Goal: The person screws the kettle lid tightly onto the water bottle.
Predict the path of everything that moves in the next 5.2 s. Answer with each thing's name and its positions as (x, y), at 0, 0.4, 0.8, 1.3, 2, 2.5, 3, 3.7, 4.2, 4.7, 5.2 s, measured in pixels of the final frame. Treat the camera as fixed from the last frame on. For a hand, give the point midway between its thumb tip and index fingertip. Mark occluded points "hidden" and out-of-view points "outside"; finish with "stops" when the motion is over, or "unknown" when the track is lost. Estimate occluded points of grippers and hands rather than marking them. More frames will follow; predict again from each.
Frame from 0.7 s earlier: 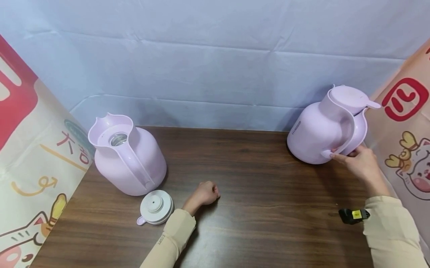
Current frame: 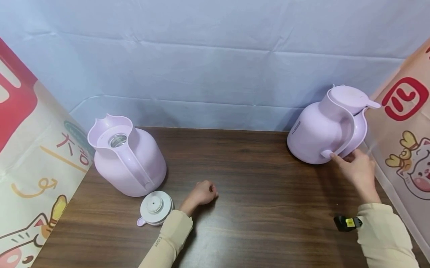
left hand: (220, 194) (218, 193) (215, 191) (205, 184) (180, 188) (172, 195) (156, 195) (152, 188) stops
right hand: (341, 155) (336, 162) (313, 170) (291, 180) (282, 183) (279, 184) (279, 184) (274, 183) (271, 184) stops

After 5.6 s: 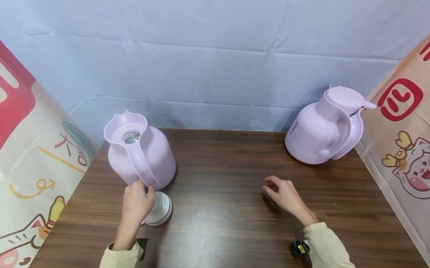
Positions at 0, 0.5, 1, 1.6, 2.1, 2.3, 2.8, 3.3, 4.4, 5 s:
lilac thermos jug: (140, 153) (156, 150) (177, 147) (198, 145) (216, 144) (221, 143) (228, 141) (237, 140) stops
left hand: (155, 190) (167, 188) (187, 184) (208, 183) (224, 182) (228, 180) (235, 178) (240, 176) stops
right hand: (269, 185) (268, 183) (266, 179) (261, 177) (256, 175) (254, 174) (250, 174) (250, 175) (261, 162) (258, 169)

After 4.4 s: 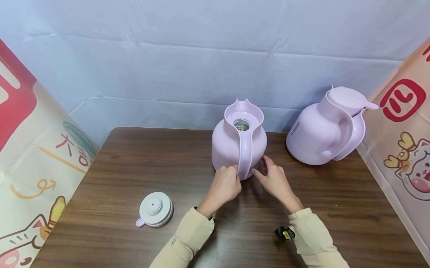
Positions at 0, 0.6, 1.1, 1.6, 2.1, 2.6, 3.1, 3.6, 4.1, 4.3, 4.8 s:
lilac and white thermos lid: (157, 209) (157, 209) (157, 209) (157, 209) (157, 209) (157, 209) (158, 210) (159, 210) (162, 208) (164, 205) (169, 198)
left hand: (242, 178) (243, 178) (241, 175) (220, 176) (192, 188) (179, 203) (174, 205) (173, 206) (175, 202) (176, 197) (181, 189)
right hand: (262, 162) (259, 170) (251, 175) (247, 177) stops

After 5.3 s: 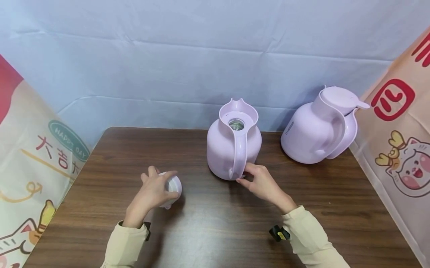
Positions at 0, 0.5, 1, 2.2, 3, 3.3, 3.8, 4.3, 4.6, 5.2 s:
lilac and white thermos lid: (169, 190) (169, 185) (173, 182) (171, 172) (177, 150) (180, 139) (189, 124) (202, 107) (214, 102) (234, 100)
left hand: (182, 183) (181, 180) (182, 179) (176, 168) (181, 148) (184, 138) (191, 122) (205, 105) (218, 100) (238, 99)

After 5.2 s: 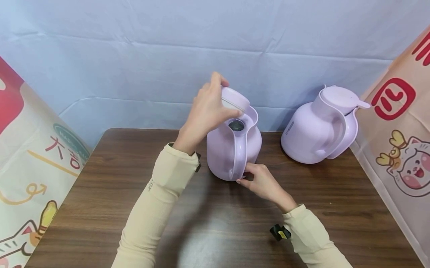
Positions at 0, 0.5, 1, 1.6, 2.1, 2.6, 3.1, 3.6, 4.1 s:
lilac and white thermos lid: (233, 101) (241, 104) (242, 106) (241, 111) stops
left hand: (238, 100) (245, 102) (247, 104) (245, 107) stops

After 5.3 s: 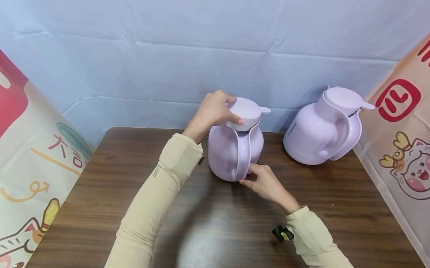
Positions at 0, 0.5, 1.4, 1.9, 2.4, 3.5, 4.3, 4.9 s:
left hand: (244, 110) (247, 110) (245, 110) (244, 111) (242, 109) (244, 110) (242, 112) (231, 106)

